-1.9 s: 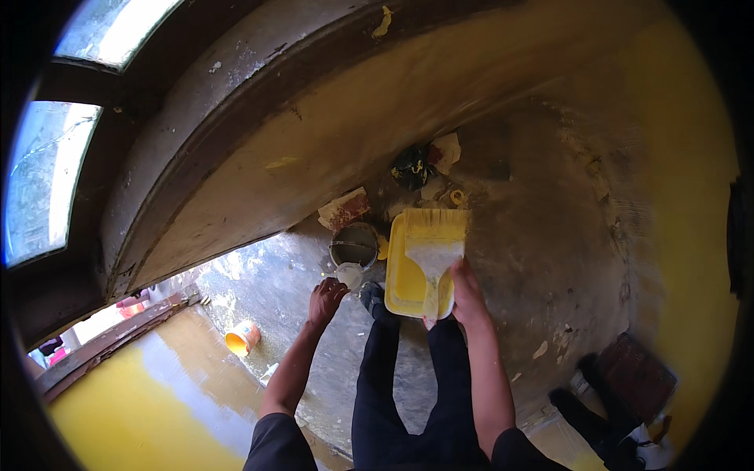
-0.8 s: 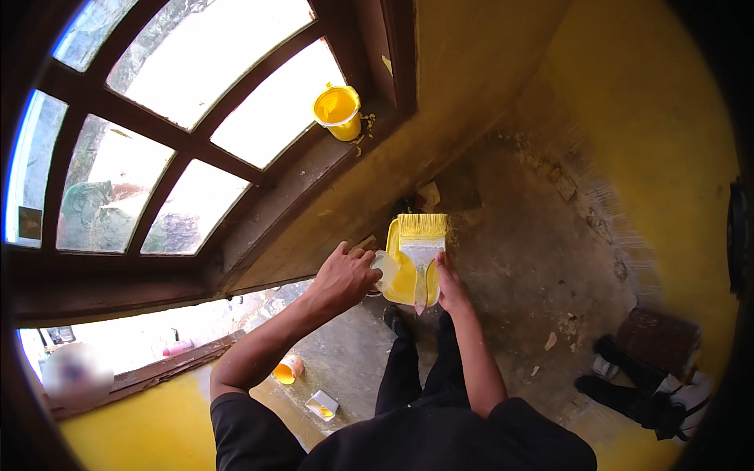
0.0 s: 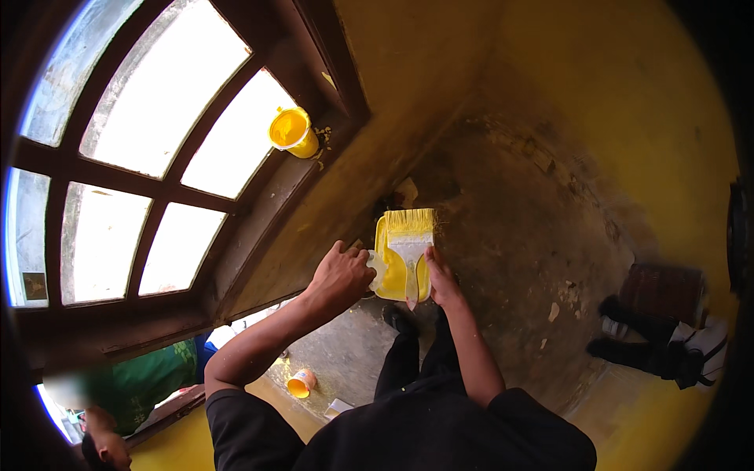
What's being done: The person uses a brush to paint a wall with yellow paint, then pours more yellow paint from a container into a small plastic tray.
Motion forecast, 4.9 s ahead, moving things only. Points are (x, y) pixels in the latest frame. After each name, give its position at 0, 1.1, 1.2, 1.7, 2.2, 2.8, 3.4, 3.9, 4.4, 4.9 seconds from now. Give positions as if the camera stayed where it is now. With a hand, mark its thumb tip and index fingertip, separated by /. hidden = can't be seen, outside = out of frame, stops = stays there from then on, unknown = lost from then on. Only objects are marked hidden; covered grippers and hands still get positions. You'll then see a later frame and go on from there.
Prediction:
yellow plastic paint tray: (402, 257) (391, 262) (390, 264) (387, 266) (387, 266) (384, 264) (384, 262) (376, 266) (383, 262) (390, 270)
wide paintbrush: (410, 248) (398, 253) (397, 255) (393, 256) (392, 256) (389, 252) (391, 251) (381, 256) (386, 255) (395, 261)
clear plastic cup: (376, 268) hidden hidden hidden hidden (365, 299) (328, 295) (362, 298) (363, 284) hidden
left hand: (366, 284)/(362, 279) (357, 283)/(355, 284) (358, 299)/(353, 292) (361, 298)/(351, 291) (369, 299)/(358, 290) (359, 284)/(354, 286) (330, 310)/(327, 308) (368, 307)/(361, 302) (373, 294)/(365, 287) (357, 287)/(357, 278)
right hand: (427, 249)/(417, 243) (416, 254)/(404, 248) (414, 254)/(402, 248) (411, 254)/(399, 248) (409, 252)/(397, 250) (407, 249)/(394, 246) (405, 247)/(395, 244) (391, 250)/(382, 253) (396, 252)/(390, 248) (410, 259)/(400, 254)

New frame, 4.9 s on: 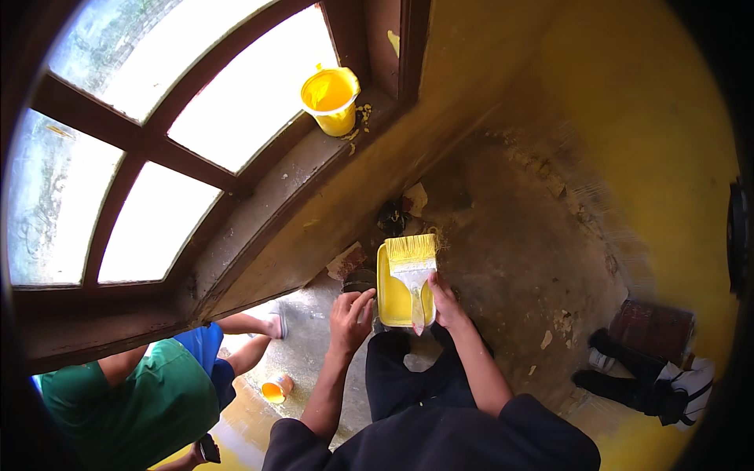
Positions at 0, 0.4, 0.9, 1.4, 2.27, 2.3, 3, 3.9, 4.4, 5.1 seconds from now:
yellow plastic paint tray: (405, 284) (435, 296) (484, 284) (538, 268) (584, 192) (586, 189) (628, 160) (644, 149) (639, 143) (631, 138)
wide paintbrush: (412, 274) (451, 290) (532, 268) (607, 252) (636, 148) (636, 146) (653, 129) (664, 127) (662, 125) (656, 123)
left hand: (369, 301)/(371, 290) (438, 337)/(471, 323) (508, 309)/(542, 293) (603, 263)/(605, 253) (637, 155)/(638, 155) (638, 153)/(638, 153) (655, 134)/(654, 131) (666, 131)/(663, 128) (666, 129)/(660, 126) (659, 125)/(655, 123)
right hand: (432, 274)/(418, 267) (466, 288)/(451, 280) (517, 272)/(496, 265) (573, 260)/(546, 251) (607, 191)/(587, 184) (607, 188)/(587, 182) (642, 153)/(623, 146) (657, 148)/(641, 139) (651, 141)/(637, 134) (645, 135)/(627, 130)

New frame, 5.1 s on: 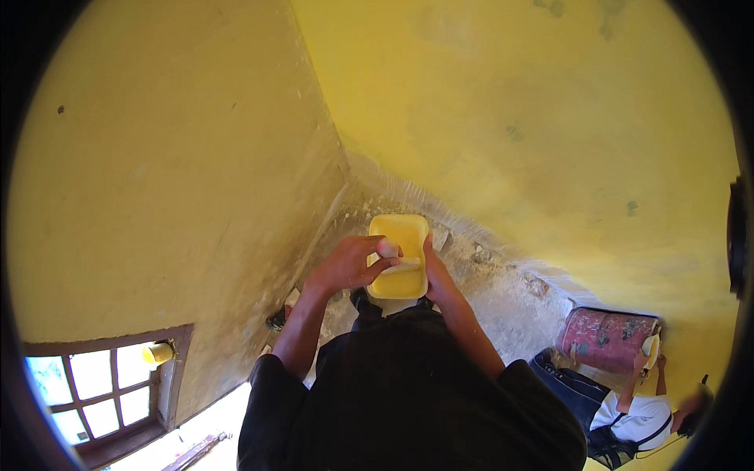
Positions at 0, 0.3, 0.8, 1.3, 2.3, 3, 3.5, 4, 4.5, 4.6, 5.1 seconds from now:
yellow plastic paint tray: (398, 257) (395, 259) (390, 261) stops
wide paintbrush: (394, 257) (389, 262) (382, 262) (376, 255) (381, 246) (381, 263) (380, 268) (378, 274) (378, 277) (378, 279) (378, 265)
left hand: (396, 262)/(396, 255) (392, 264)/(391, 257) (389, 260)/(389, 253) (380, 251)/(379, 244) (380, 252)/(384, 241) (386, 272)/(385, 264) (382, 273)/(382, 266) (381, 276)/(382, 266) (380, 278)/(383, 268) (382, 278)/(384, 269) (383, 266)/(385, 256)
right hand: (429, 236)/(403, 237) (425, 236)/(398, 239) (419, 238)/(393, 242) (416, 236)/(391, 239) (412, 240)/(388, 243) (419, 235)/(389, 240) (420, 237)/(392, 241) (414, 242)/(390, 245) (414, 244)/(388, 244) (413, 245)/(387, 244) (416, 242)/(392, 240)

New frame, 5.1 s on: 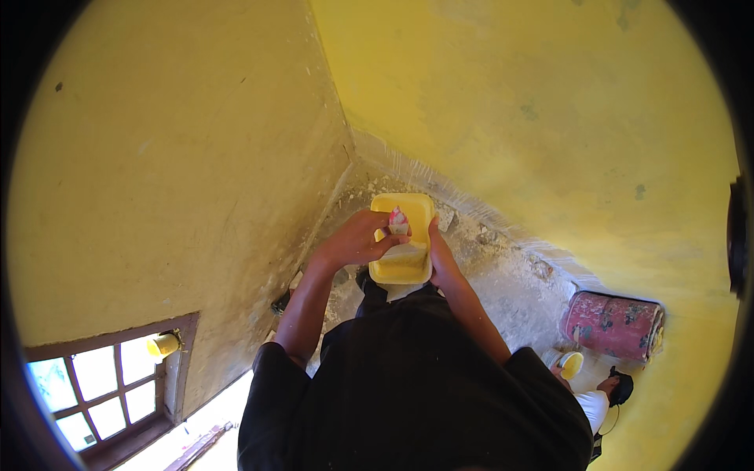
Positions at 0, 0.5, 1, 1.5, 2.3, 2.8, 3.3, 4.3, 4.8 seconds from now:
wide paintbrush: (399, 240) (397, 225) (400, 212) (403, 208) (404, 225) (411, 229) (419, 250) (411, 247) (412, 247)
left hand: (405, 241)/(406, 232) (401, 227)/(400, 218) (400, 221)/(401, 210) (405, 216)/(405, 205) (393, 235)/(411, 225) (398, 243)/(418, 234) (405, 256)/(427, 249) (413, 256)/(415, 246) (412, 249)/(416, 238)

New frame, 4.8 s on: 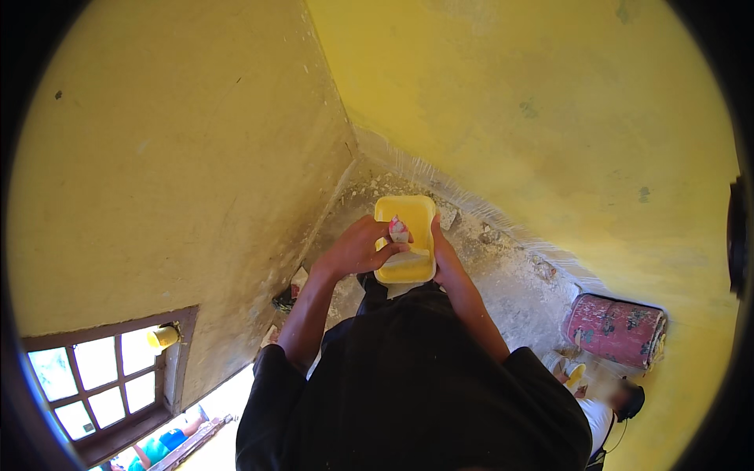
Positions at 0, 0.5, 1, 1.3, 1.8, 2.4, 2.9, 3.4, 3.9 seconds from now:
wide paintbrush: (402, 247) (396, 238) (393, 236) (392, 237) (394, 239) (395, 226) (396, 216) (397, 221) (395, 236)
left hand: (402, 250)/(406, 238) (401, 234)/(401, 229) (397, 228)/(397, 223) (397, 232)/(396, 226) (398, 240)/(397, 230) (393, 230)/(395, 217) (397, 223)/(398, 212) (390, 226)/(402, 216) (394, 242)/(400, 231)

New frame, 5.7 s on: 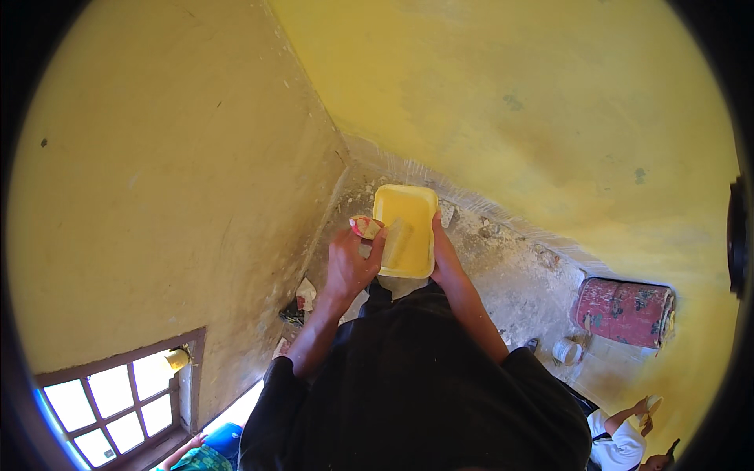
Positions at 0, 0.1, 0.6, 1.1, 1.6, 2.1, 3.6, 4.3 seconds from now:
wide paintbrush: (386, 235) (390, 235) (378, 228) (392, 241) (392, 242) (385, 238) (379, 216) (394, 209)
left hand: (382, 232)/(379, 229) (388, 232)/(384, 228) (374, 228)/(371, 221) (387, 236)/(386, 232) (390, 241)/(387, 235) (386, 244)/(383, 238) (385, 212)/(379, 207) (402, 218)/(397, 210)
right hand: (439, 213)/(412, 211) (438, 213)/(413, 211) (443, 213)/(413, 212) (446, 216)/(416, 214) (448, 215)/(417, 213) (444, 215)/(416, 212) (430, 219)/(408, 218) (427, 223)/(404, 220)

